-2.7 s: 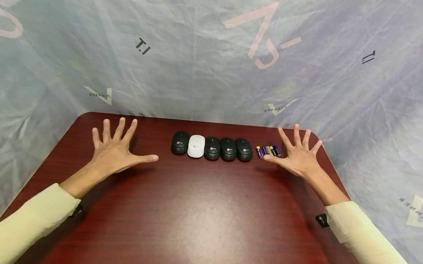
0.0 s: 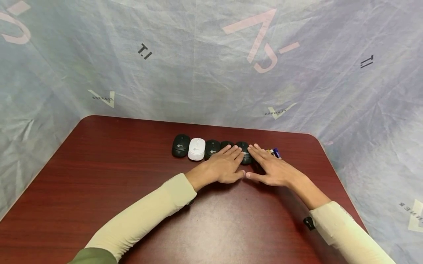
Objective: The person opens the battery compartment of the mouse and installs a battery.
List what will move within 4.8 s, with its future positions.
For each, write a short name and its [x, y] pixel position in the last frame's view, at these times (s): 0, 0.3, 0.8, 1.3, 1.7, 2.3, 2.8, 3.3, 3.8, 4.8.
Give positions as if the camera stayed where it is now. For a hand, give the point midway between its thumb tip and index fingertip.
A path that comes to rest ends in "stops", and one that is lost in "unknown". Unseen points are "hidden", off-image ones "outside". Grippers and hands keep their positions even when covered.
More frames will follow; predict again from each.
black wireless mouse: [245, 153] [245, 154] [247, 160] [249, 165] [252, 170] [252, 171] [252, 170] [252, 175] [247, 175] [228, 170]
left hand: [245, 162] [245, 164] [248, 172] [250, 179] [252, 185] [250, 174] [249, 174] [248, 179] [243, 177] [224, 168]
right hand: [249, 161] [250, 163] [253, 169] [256, 174] [259, 178] [260, 172] [257, 175] [256, 178] [252, 178] [238, 171]

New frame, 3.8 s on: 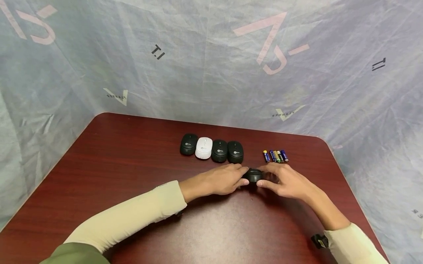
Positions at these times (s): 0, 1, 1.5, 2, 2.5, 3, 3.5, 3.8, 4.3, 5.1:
black wireless mouse: [253, 175] [235, 169] [228, 174] [218, 179] [214, 179] [214, 176] [210, 177] [207, 176] [201, 169] [202, 166]
black battery cover: hidden hidden [232, 165] [222, 169] [219, 169] [219, 165] [221, 156] [227, 163] [231, 183] [220, 190]
left hand: [249, 177] [231, 167] [226, 165] [217, 166] [216, 169] [216, 171] [212, 170] [209, 167] [203, 161] [202, 160]
right hand: [258, 178] [245, 170] [233, 167] [220, 171] [215, 173] [216, 169] [222, 160] [229, 163] [234, 183] [223, 192]

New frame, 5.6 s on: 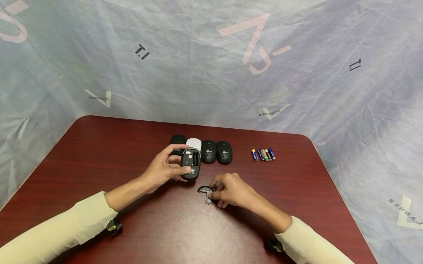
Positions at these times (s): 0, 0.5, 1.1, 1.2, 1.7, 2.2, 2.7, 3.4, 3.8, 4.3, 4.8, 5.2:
right hand: [209, 194] [218, 191] [239, 180] [244, 178] [260, 169] [274, 161] [277, 155] [274, 153] [274, 153] [276, 153] [279, 150] [271, 151]

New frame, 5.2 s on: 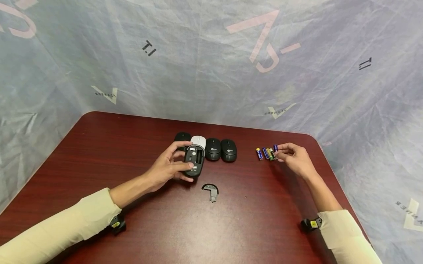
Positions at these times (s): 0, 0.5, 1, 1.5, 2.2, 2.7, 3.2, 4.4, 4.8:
black wireless mouse: [194, 161] [194, 161] [194, 161] [197, 161] [198, 163] [199, 165] [199, 164] [196, 167] [194, 170]
blue AA battery: [276, 150] [257, 152] [243, 155] [235, 155] [221, 152] [211, 149] [205, 153] [201, 163] [199, 166]
right hand: [276, 150] [259, 154] [243, 155] [234, 155] [221, 151] [212, 147] [206, 151] [202, 156] [199, 160]

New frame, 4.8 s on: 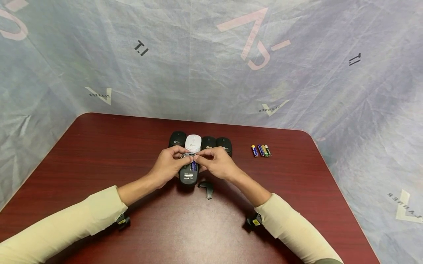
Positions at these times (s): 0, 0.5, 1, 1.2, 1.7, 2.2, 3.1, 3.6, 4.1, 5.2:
black wireless mouse: [189, 169] [188, 169] [187, 163] [184, 160] [176, 160] [161, 158] [140, 145] [135, 139] [135, 139] [136, 134]
blue AA battery: [194, 164] [193, 164] [193, 158] [190, 155] [181, 156] [167, 155] [145, 142] [140, 135] stops
left hand: [192, 157] [193, 157] [185, 155] [180, 155] [170, 155] [158, 155] [133, 142] [127, 135] [126, 136] [147, 141]
right hand: [194, 158] [194, 158] [195, 153] [193, 154] [183, 162] [170, 166] [144, 149] [135, 142] [140, 143] [171, 152]

